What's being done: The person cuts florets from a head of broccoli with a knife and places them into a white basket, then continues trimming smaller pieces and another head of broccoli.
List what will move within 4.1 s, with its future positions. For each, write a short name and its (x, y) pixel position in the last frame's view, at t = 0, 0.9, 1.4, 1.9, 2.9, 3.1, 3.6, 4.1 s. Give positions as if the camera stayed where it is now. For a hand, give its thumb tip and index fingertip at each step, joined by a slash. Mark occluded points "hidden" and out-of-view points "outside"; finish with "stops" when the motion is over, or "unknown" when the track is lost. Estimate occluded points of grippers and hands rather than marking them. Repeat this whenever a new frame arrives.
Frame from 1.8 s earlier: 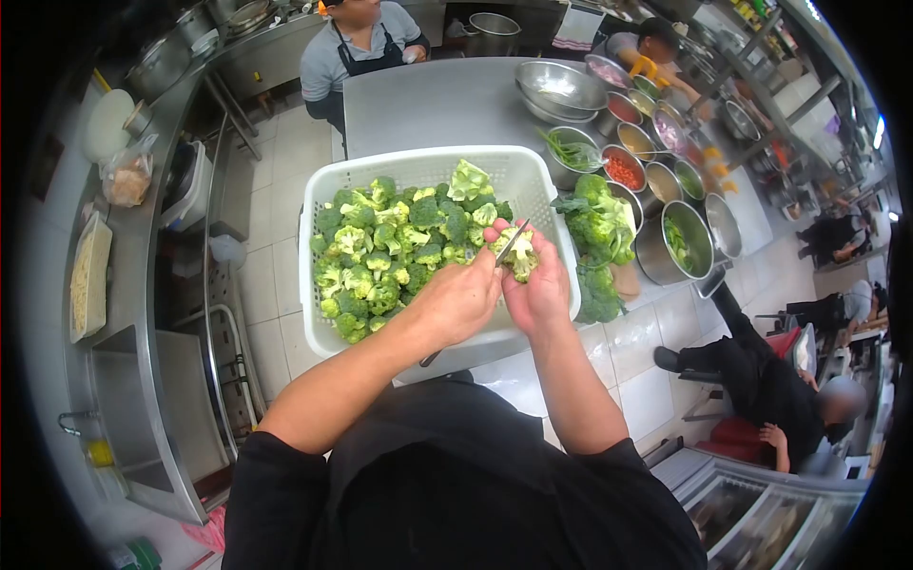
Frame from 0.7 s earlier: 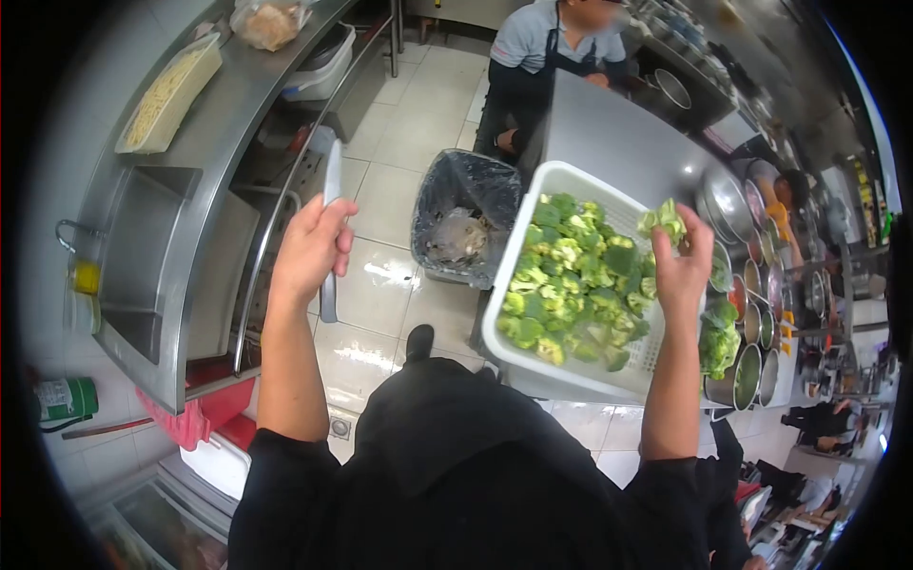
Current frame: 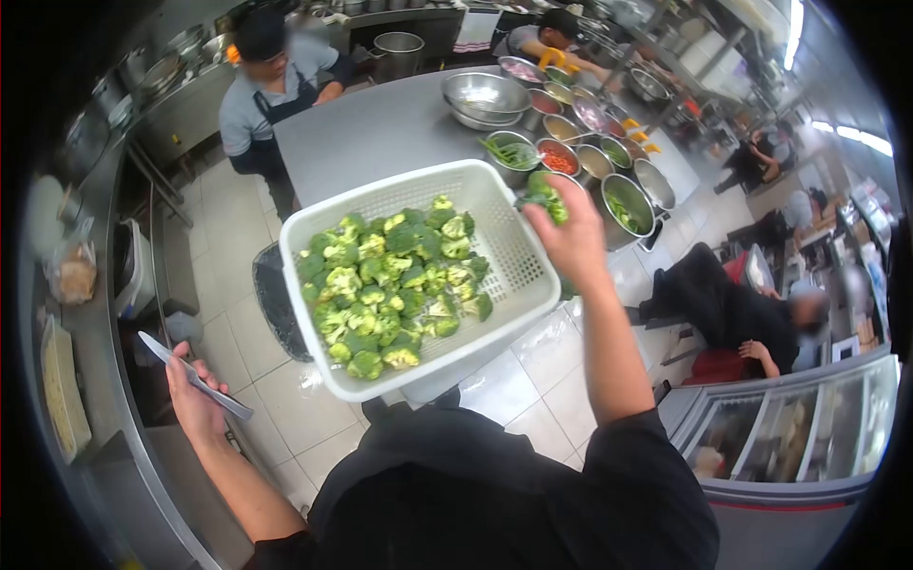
steel knife: (194, 376) (403, 285) (428, 250) (290, 304) (236, 324) (237, 324) (189, 303) hidden
large broccoli head: (545, 197) (529, 204) (484, 207) (320, 212) (242, 257) (243, 262) (241, 271) (241, 282)
left hand: (171, 355)/(184, 344) (413, 252)/(416, 250) (424, 192)/(450, 212) (270, 258)/(293, 220) (219, 294)/(232, 267) (233, 300)/(214, 274) (228, 311)/(200, 278) (242, 322)/(198, 294)
right hand: (530, 211)/(548, 180) (566, 208)/(575, 190) (553, 231)/(549, 167) (336, 263)/(335, 251) (257, 278)/(264, 271) (262, 280)/(268, 278) (269, 302)/(278, 303) (240, 318)/(241, 310)

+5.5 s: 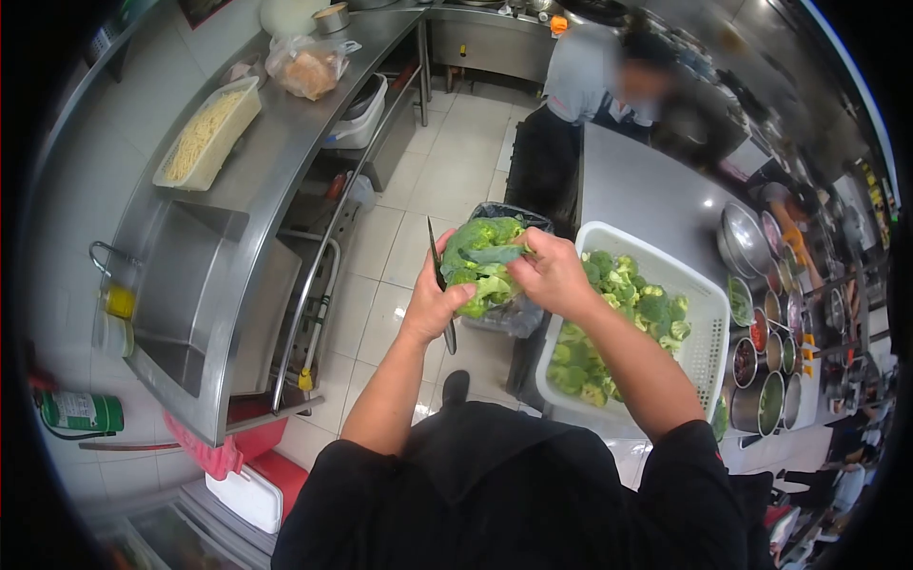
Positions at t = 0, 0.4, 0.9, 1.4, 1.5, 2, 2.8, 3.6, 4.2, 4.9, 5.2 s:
steel knife: (441, 285) (421, 304) (423, 295) (439, 331) (442, 334) (434, 300) (411, 299) (423, 309) (435, 305) (435, 292) (396, 298)
large broccoli head: (482, 262) (457, 273) (455, 268) (461, 270) (463, 268) (457, 272) (448, 275) (466, 298) (479, 287) (476, 295) (436, 271)
broccoli leaf: (496, 254) (564, 217) hidden hidden hidden hidden hidden hidden hidden hidden hidden
left hand: (467, 283)/(456, 234) (437, 293)/(438, 263) (448, 285)/(436, 251) (460, 289)/(443, 248) (464, 290)/(448, 251) (443, 284)/(451, 271) (408, 290)/(442, 270) (429, 310)/(454, 276) (457, 307)/(460, 265) (460, 313)/(447, 262) (418, 288)/(412, 251)
right hand: (518, 239)/(526, 239) (530, 224)/(533, 222) (469, 254)/(467, 242) (474, 281)/(476, 281) (478, 284)/(483, 282) (488, 239)/(491, 237) (485, 297)/(498, 289) (508, 267)/(512, 256) (526, 286)/(525, 278) (512, 309)/(525, 312) (503, 270)/(508, 260)

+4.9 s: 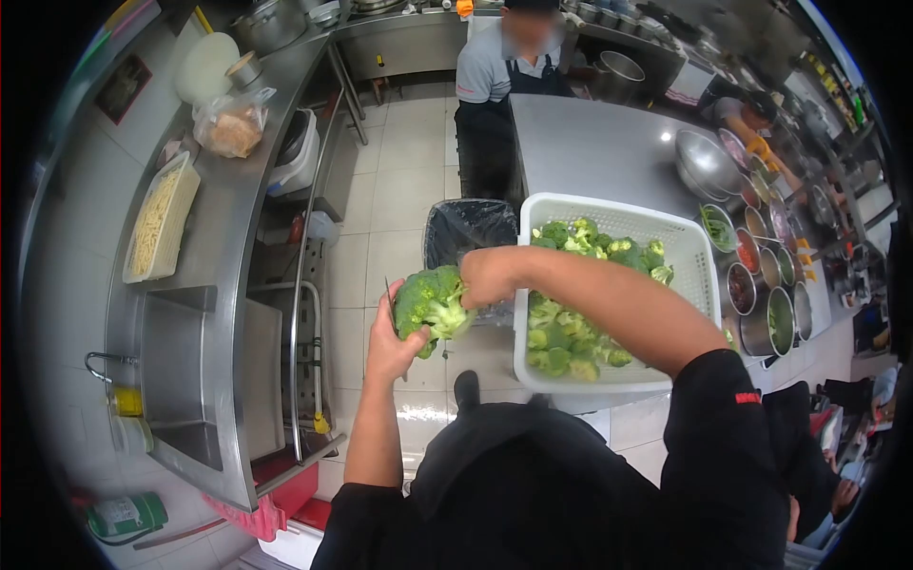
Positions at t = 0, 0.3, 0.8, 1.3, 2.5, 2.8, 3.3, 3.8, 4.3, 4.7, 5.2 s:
steel knife: (392, 313) (360, 330) (389, 322) (627, 270) (658, 330) (646, 317) (604, 299) (627, 287) (633, 278) (596, 306) (659, 315)
large broccoli head: (432, 305) (391, 292) (415, 277) (727, 278) (672, 321) (668, 329) (659, 336) (659, 336) (659, 336) (659, 336) (668, 314)
left hand: (422, 327)/(396, 280) (376, 314)/(363, 279) (376, 296)/(406, 267) (673, 229)/(652, 246) (646, 349)/(636, 345) (636, 332)/(622, 333) (613, 306)/(603, 312) (628, 301)/(612, 301) (622, 302)/(612, 302) (609, 301)/(597, 311) (654, 331)/(641, 328)
right hand: (471, 309)/(485, 308) (448, 274)/(453, 261) (491, 296)/(474, 215) (735, 309)/(734, 243) (662, 349)/(689, 328) (665, 348)/(689, 323) (649, 290)/(648, 270) (651, 279)/(656, 264) (652, 279)/(656, 265) (690, 344)/(688, 307) (671, 323)/(688, 303)

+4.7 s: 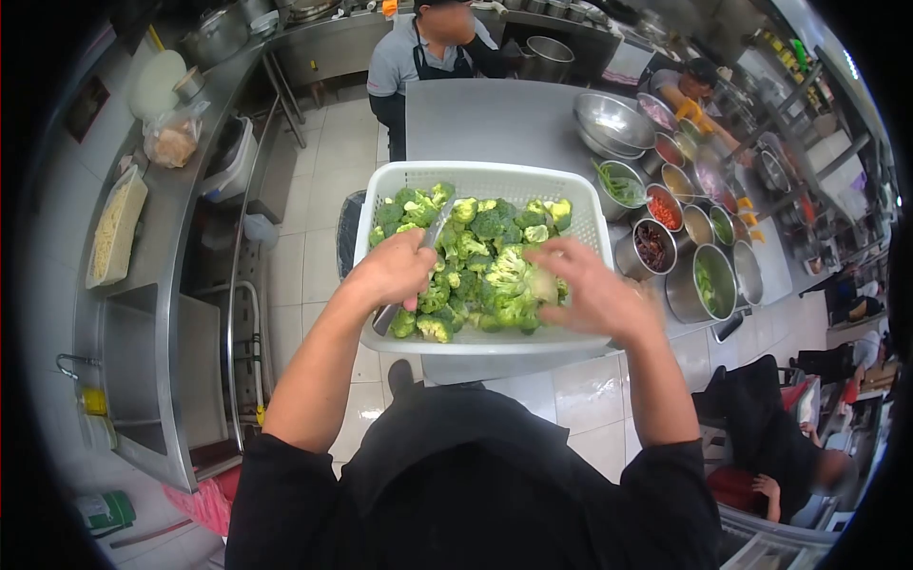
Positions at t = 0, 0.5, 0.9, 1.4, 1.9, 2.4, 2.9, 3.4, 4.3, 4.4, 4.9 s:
steel knife: (419, 259) (501, 266) (513, 277) (498, 261) (485, 249) (473, 236) (527, 271) (536, 262) (515, 242) (516, 243) (537, 272)
large broccoli head: (516, 288) (532, 269) (533, 261) (528, 265) (530, 259) (528, 268) (547, 265) (541, 264) (535, 277) (541, 272) (551, 265)
left hand: (432, 253)/(425, 265) (494, 283)/(481, 281) (495, 298)/(489, 294) (485, 280)/(474, 276) (499, 292)/(493, 283) (464, 254)/(454, 258) (512, 290)/(500, 286) (517, 278)/(507, 273) (498, 266)/(490, 266) (507, 265)/(496, 264) (523, 293)/(511, 290)
right hand: (548, 297)/(537, 254) (532, 278)/(558, 256) (530, 275)/(559, 259) (530, 281)/(559, 258) (527, 283)/(556, 260) (544, 308)/(531, 267) (555, 277)/(581, 252) (549, 289)/(572, 257) (545, 296)/(569, 263) (551, 284)/(573, 258) (555, 275)/(573, 266)

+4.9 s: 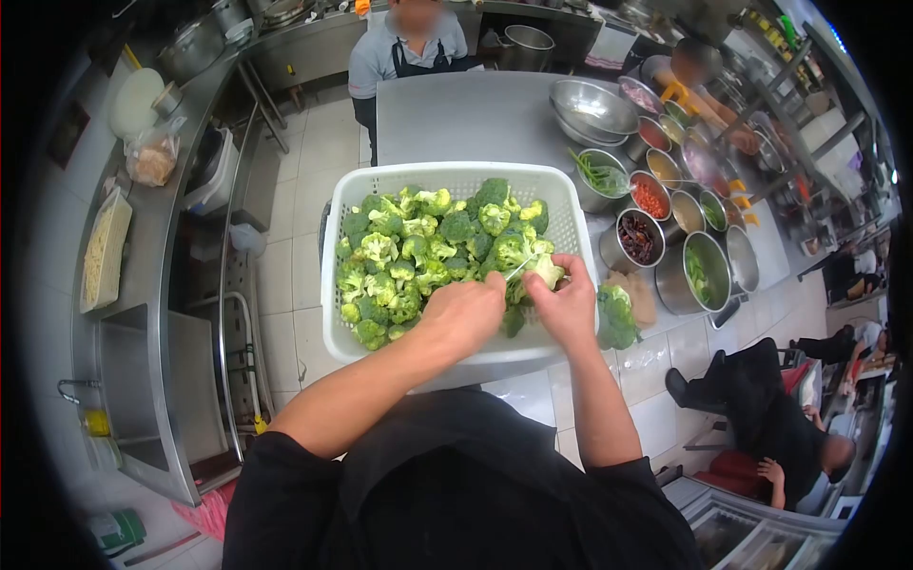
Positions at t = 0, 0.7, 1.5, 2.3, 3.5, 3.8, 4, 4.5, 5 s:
steel knife: (508, 276) (502, 271) (496, 264) (505, 294) (499, 254) (508, 294) (517, 286) (477, 250) (504, 277)
large broccoli head: (525, 266) (525, 266) (510, 267) (513, 289) (532, 277) (532, 279) (528, 281) (515, 287) (520, 292)
left hand: (494, 300)/(482, 297) (478, 275)/(470, 271) (480, 278)/(466, 286) (478, 315)/(474, 307) (502, 273)/(486, 271) (491, 310)/(482, 303) (494, 308)/(487, 301) (465, 279)/(458, 274) (488, 299)/(481, 294)
right hand: (528, 278)/(549, 267) (533, 282)/(554, 261) (518, 291)/(537, 259) (532, 326)/(533, 293) (529, 310)/(557, 282) (523, 314)/(554, 284) (520, 315)/(551, 285) (518, 327)/(544, 287) (517, 328)/(539, 288)

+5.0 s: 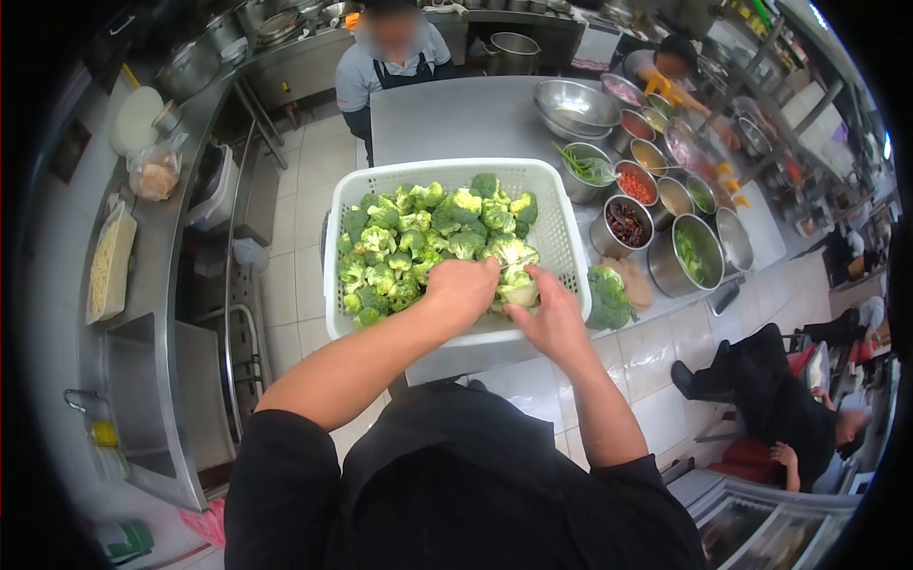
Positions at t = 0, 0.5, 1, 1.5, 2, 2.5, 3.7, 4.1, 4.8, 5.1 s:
steel knife: (496, 262) (496, 260) (518, 258) (519, 260) (521, 240) (490, 248) (486, 253) (504, 233) (516, 260) (507, 249)
large broccoli head: (512, 274) (522, 259) (525, 260) (532, 246) (536, 242) (541, 223) (517, 233) (538, 244) (539, 248) (532, 260)
left hand: (482, 283)/(475, 279) (485, 276)/(472, 275) (503, 280)/(495, 273) (501, 277)/(492, 273) (516, 256)/(506, 252) (522, 237)/(515, 239) (474, 271)/(465, 267) (489, 251)/(485, 247) (504, 281)/(492, 275) (490, 268)/(485, 262)
right hand: (511, 308)/(530, 269) (521, 284)/(542, 258) (526, 280)/(547, 262) (557, 250)/(546, 257) (549, 252)/(554, 259) (521, 268)/(553, 243) (527, 242)/(535, 220) (533, 256)/(548, 221) (557, 246)/(539, 226) (543, 261)/(540, 242)

